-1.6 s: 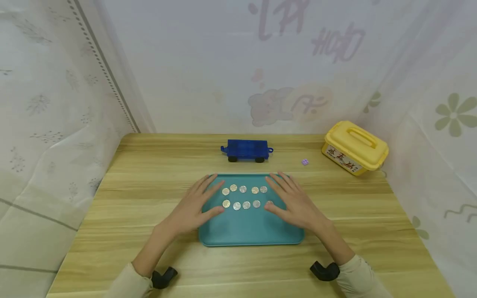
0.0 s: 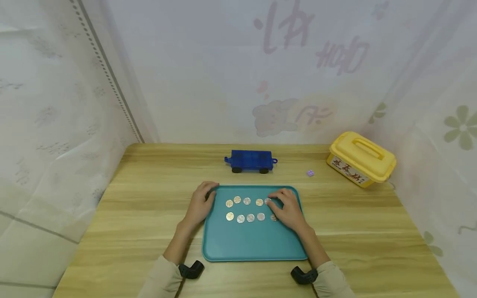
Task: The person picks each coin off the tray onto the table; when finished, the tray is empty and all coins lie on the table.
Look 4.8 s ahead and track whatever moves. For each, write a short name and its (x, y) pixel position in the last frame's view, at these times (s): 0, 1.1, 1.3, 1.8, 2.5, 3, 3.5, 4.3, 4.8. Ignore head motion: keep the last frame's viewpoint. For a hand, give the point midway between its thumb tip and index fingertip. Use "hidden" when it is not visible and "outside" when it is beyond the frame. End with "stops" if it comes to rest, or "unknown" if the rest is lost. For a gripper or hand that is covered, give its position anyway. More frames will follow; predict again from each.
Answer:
silver coin: (268, 201) (271, 199) (271, 201) (275, 196) (304, 187) (305, 190) (306, 189) hidden hidden
right hand: (262, 202) (265, 201) (264, 201) (269, 196) (300, 186) stops

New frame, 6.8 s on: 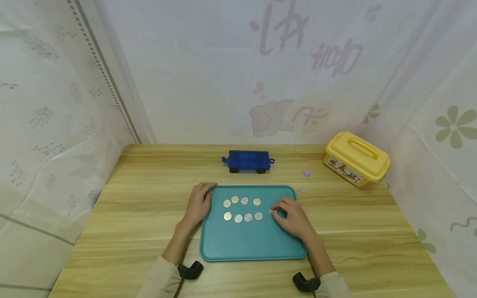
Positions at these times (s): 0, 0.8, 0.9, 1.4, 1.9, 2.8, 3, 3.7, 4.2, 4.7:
gold coin: (272, 213) (273, 209) (273, 209) (274, 208) (284, 199) (306, 191) (310, 191) (314, 189) stops
right hand: (266, 214) (267, 212) (267, 211) (268, 210) (279, 200) (302, 191) (306, 189) (312, 187) stops

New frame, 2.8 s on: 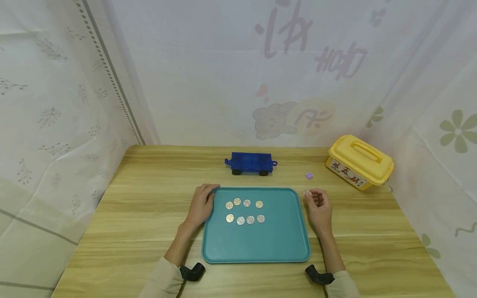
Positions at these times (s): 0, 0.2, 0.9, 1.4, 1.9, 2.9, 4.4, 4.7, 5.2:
right hand: (305, 194) (309, 192) (315, 190) (313, 192) (313, 193) (315, 192) (299, 191) (273, 204) (258, 216)

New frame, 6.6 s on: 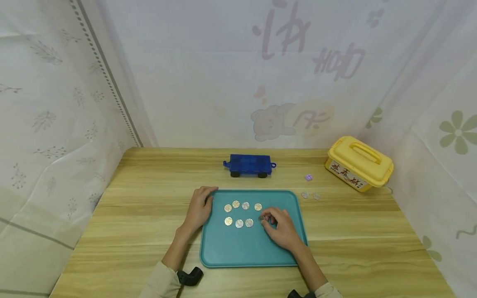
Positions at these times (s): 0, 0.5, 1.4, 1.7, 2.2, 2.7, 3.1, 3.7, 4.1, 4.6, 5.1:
silver coin: (262, 218) (262, 217) (263, 216) (263, 216) (263, 217) (263, 217) (263, 215) (283, 203) (296, 198) (310, 197) (328, 196)
right hand: (256, 222) (257, 220) (257, 220) (257, 219) (257, 219) (258, 217) (259, 216) (280, 204) (295, 199) (310, 197) (328, 195)

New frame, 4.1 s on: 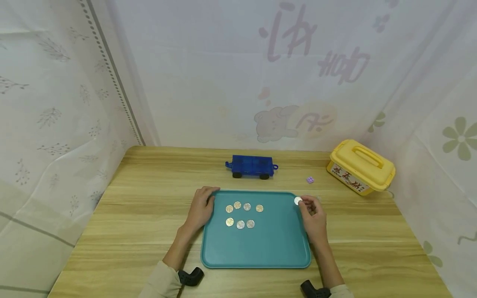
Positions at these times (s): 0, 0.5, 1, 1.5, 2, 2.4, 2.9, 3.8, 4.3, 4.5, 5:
silver coin: (298, 200) (312, 199) (329, 199) (329, 199) (330, 200) (330, 200) (329, 200) hidden hidden hidden (330, 200)
right hand: (296, 201) (311, 200) (329, 198) (329, 199) (331, 200) (331, 201) (329, 200) (327, 200) (313, 198) (305, 196) (277, 200)

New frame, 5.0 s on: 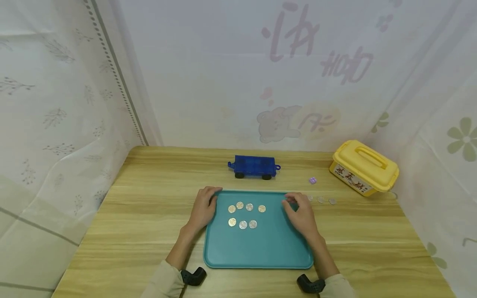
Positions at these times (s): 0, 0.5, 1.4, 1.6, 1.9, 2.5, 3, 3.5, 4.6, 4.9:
gold coin: (262, 209) (262, 209) (262, 209) (263, 208) (263, 207) (264, 207) (264, 206) (264, 206) (283, 197) (309, 197)
right hand: (279, 201) (256, 207) (257, 210) (258, 209) (258, 208) (259, 208) (259, 209) (258, 209) (279, 196) (306, 195)

